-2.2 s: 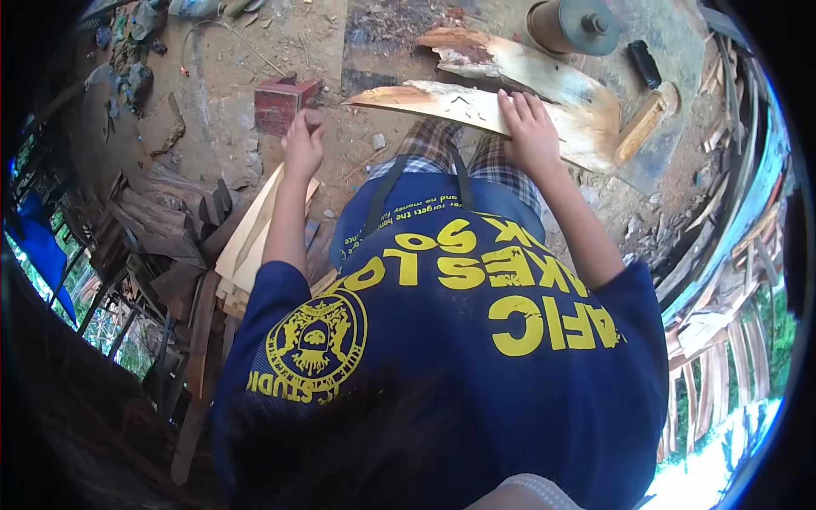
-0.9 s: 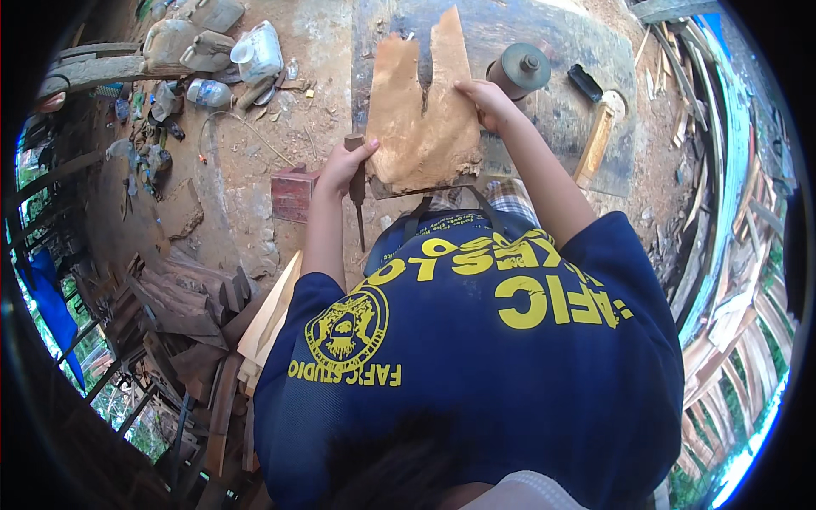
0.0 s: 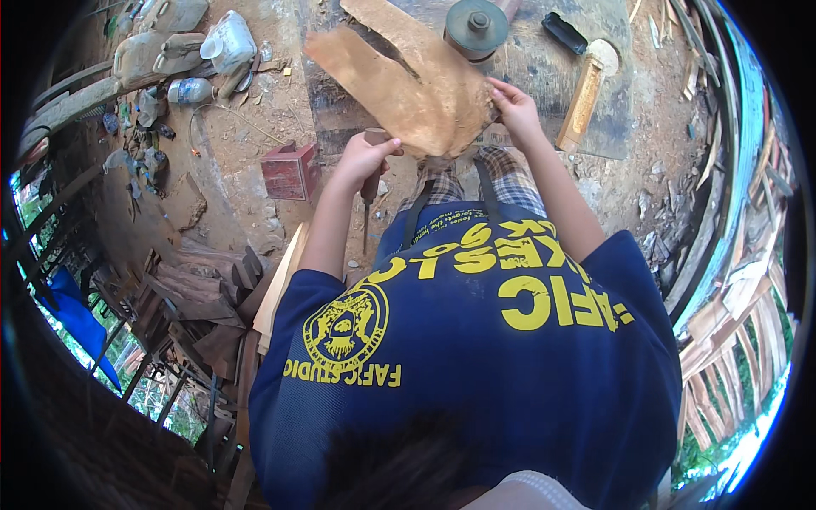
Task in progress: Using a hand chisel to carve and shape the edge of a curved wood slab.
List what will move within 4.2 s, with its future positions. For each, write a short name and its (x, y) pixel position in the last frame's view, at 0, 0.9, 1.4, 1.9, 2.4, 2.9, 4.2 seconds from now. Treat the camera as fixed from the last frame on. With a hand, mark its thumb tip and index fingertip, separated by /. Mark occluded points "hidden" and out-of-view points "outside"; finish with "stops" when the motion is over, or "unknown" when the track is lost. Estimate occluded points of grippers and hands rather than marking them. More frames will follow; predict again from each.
forked wood slab: (411, 83) (420, 103) stops
wood-handled chisel: (369, 194) (489, 116) (472, 97) (461, 96) (458, 92) (457, 86) (454, 74)
rectangular wooden block mallet: (580, 106) (583, 99) (583, 102) (592, 103) (580, 87) (592, 87) (640, 73)
left hand: (401, 142)/(396, 143) (535, 144)/(535, 138) (526, 105)/(521, 98) (512, 115)/(512, 100) (512, 105)/(509, 91) (508, 93)/(504, 83) (501, 53)/(493, 54)
right hand: (491, 89)/(486, 80) (558, 130)/(595, 126) (564, 134)/(589, 122) (590, 122)/(591, 127) (589, 163)/(584, 126) (582, 162)/(604, 114) (614, 154)/(630, 113)

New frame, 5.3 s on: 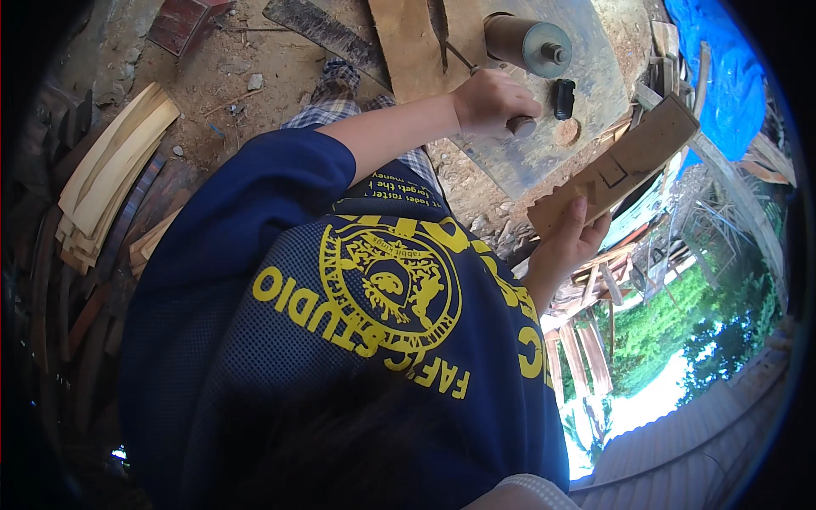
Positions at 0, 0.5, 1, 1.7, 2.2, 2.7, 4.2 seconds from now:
wood-handled chisel: (479, 74) (484, 72) (486, 71) (487, 71) (482, 101) (493, 103) (487, 110)
rectangular wooden block mallet: (613, 168) (608, 171) (613, 166) (615, 165) (607, 180) (634, 286) (531, 180)
left hand: (518, 122)/(527, 116) (531, 109)/(531, 105) (537, 109)/(536, 103) (534, 109)/(536, 104) (515, 148)/(525, 142) (536, 132)/(538, 129) (523, 148)/(529, 140)
right hand: (585, 199)/(594, 191) (578, 203)/(587, 194) (574, 199)/(587, 192) (577, 205)/(593, 196) (571, 214)/(585, 206) (602, 288)/(617, 263) (501, 220)/(519, 210)

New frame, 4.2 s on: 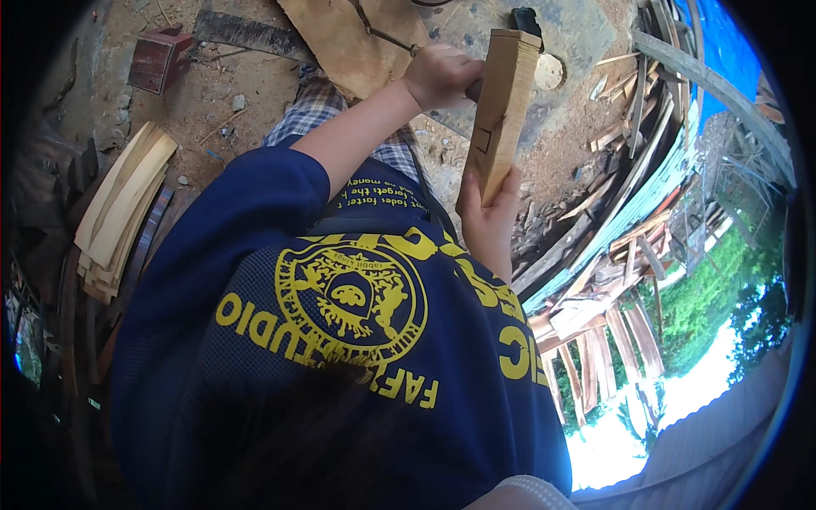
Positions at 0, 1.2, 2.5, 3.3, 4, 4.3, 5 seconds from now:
wood-handled chisel: (421, 54) (415, 34) (357, 90) (306, 65) (406, 97) (418, 140) (308, 25)
rectangular wooden block mallet: (498, 121) (641, 174) (526, 137) (473, 126) (463, 126) (462, 126) (454, 147)
left hand: (481, 86)/(482, 73) (475, 44)/(462, 33) (399, 134)/(410, 116) (356, 85)/(366, 70) (408, 160)/(421, 157) (413, 181)/(423, 181) (315, 83)/(391, 60)
right hand: (469, 177)/(493, 162) (578, 189)/(615, 185) (503, 164)/(518, 161) (457, 164)/(477, 153) (446, 164)/(460, 161) (446, 163)/(461, 158) (432, 178)/(444, 177)

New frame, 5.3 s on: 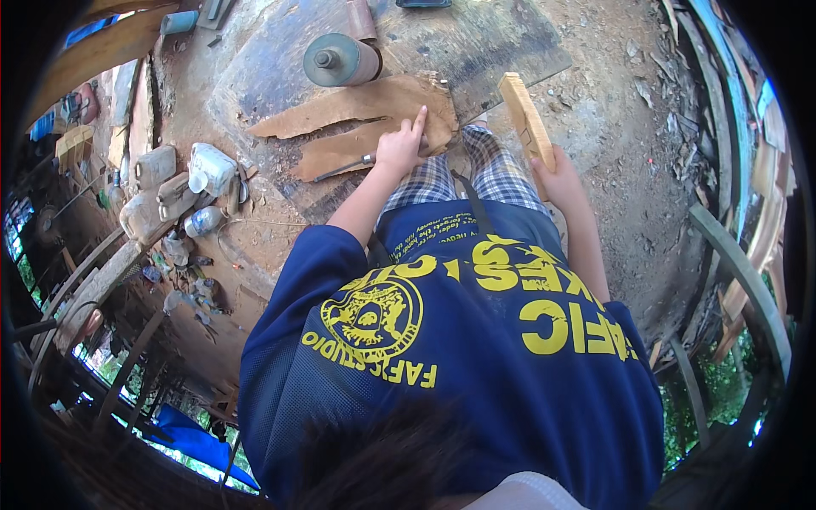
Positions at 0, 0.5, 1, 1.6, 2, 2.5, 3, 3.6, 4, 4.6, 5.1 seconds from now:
wood-handled chisel: (370, 159) (384, 153) (437, 98) (480, 80) (474, 70) (477, 83) (489, 86) (481, 88) (479, 92) stops
rectangular wooden block mallet: (527, 127) (550, 119) (566, 105) (644, 116) (567, 91) (631, 119) (578, 121) (563, 121) (532, 100) stops
left hand: (421, 162)/(424, 109) (437, 154)/(433, 103) (499, 105)/(494, 92) (533, 114)/(531, 104) (530, 100)/(521, 87) (525, 117)/(521, 107) (531, 121)/(525, 115) (518, 106)/(517, 105) (497, 121)/(503, 109) (448, 111)/(454, 106) (466, 98)/(472, 104)
right hand: (535, 160)/(544, 151) (549, 151)/(559, 142) (570, 136)/(575, 128) (619, 151)/(628, 138) (570, 155)/(580, 139) (576, 167)/(596, 148) (581, 158)/(595, 146) (572, 169)/(583, 156) (562, 149)/(543, 123) (558, 146)/(541, 121) (551, 150)/(542, 126)

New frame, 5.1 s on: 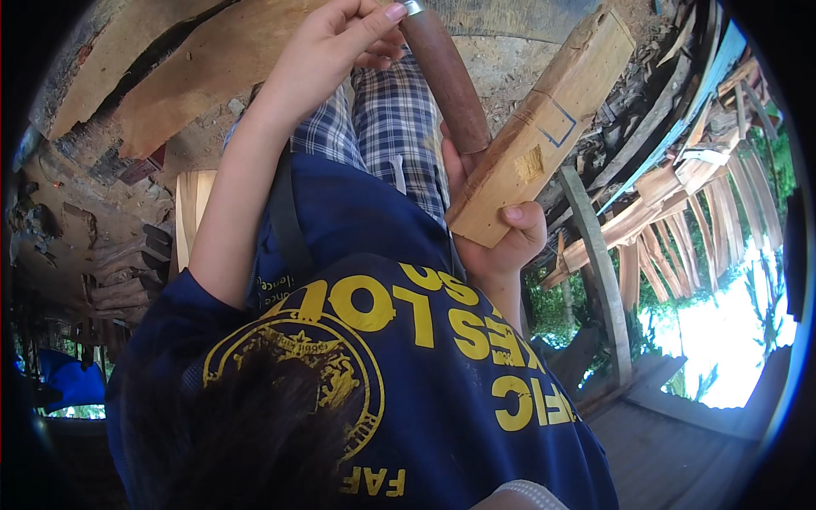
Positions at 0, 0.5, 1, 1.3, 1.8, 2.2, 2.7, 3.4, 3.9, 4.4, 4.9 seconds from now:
wood-handled chisel: (414, 13) (405, 18) (399, 25) (394, 32) (387, 26) (394, 25) (429, 14) (515, 5) outside outside outside
rectangular wooden block mallet: (541, 127) (522, 122) (496, 105) (484, 94) (470, 84) outside outside stops
left hand: (389, 12)/(393, 22) (404, 32)/(413, 20) (401, 31)/(406, 27) (382, 16)/(388, 10) (394, 22)/(398, 14) (402, 23)/(406, 14) outside outside outside outside outside
right hand: (509, 210)/(501, 123) (494, 211)/(484, 124) (475, 200)/(466, 119) (466, 183)/(457, 109) (447, 167)/(446, 106) (495, 40)/(537, 26) (432, 67)/(457, 13) (540, 45)/(528, 5) (564, 0)/outside (545, 4)/outside outside

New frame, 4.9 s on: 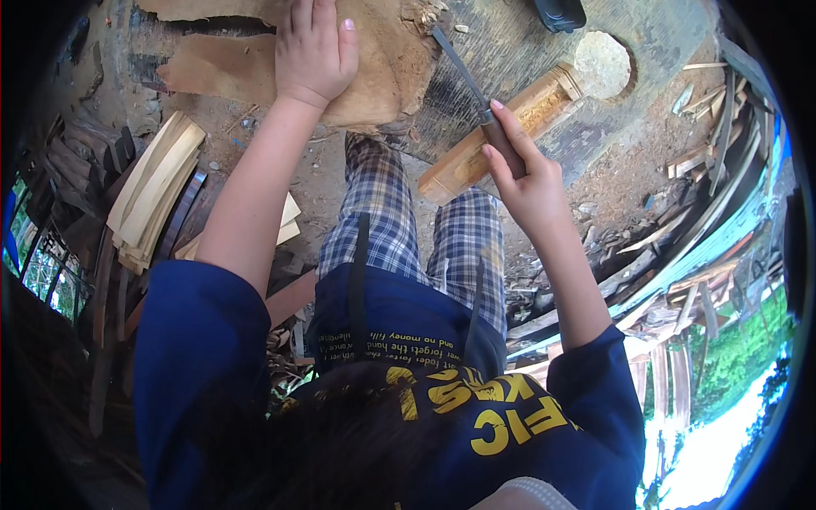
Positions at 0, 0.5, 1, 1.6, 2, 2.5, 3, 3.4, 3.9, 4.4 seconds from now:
wood-handled chisel: (488, 117) (467, 119) (476, 105) (429, 75) (480, 86) outside (479, 30) (449, 26) stops
small rough wood chunk: (422, 14) (422, 14) (422, 14) (422, 14) (422, 14) (422, 14) (422, 14) (408, 3) outside hidden
left hand: (349, 22)/outside (350, 20)/outside (359, 26)/outside (367, 23)/outside (383, 45)/outside (377, 45)/outside (376, 44)/outside (374, 38)/outside (370, 40)/outside (377, 39)/outside
right hand: (488, 151)/(494, 109) (462, 148)/(472, 105) (478, 133)/(484, 94) (464, 102)/(438, 86) (481, 122)/(486, 72) outside (465, 48)/(505, 3) (389, 16)/outside outside (434, 9)/outside

